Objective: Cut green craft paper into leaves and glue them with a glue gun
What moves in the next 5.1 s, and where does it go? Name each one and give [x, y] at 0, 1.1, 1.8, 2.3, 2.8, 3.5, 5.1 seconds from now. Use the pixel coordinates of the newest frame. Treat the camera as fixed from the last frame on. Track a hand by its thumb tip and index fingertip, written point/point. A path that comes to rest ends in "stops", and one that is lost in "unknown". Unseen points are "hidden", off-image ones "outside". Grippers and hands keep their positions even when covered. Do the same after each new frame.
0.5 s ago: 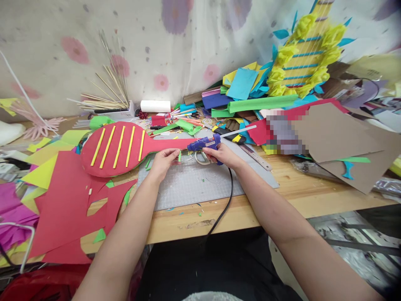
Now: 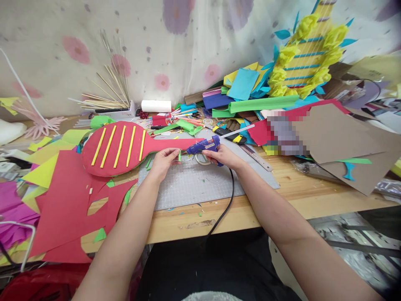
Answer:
blue hot glue gun: [207, 146] [227, 134] [226, 138] stops
red paper guitar with yellow strips: [127, 149] [127, 149] [123, 149] [123, 148] [123, 149] [123, 147] [136, 160]
small green paper strip: [180, 155] [174, 152] [164, 149] hidden hidden [172, 144] [161, 154]
left hand: [182, 151]/[180, 151] [174, 145]/[172, 147] [166, 143]/[156, 134] [166, 147]/[157, 136] [166, 147]/[160, 138] [154, 154]/[157, 135] [111, 133]/[113, 129]
right hand: [201, 151]/[210, 159] [220, 137]/[224, 139] [194, 152]/[197, 140] [167, 155]/[160, 135] [165, 157]/[160, 141] [173, 148]/[180, 135] [162, 159]/[157, 145]

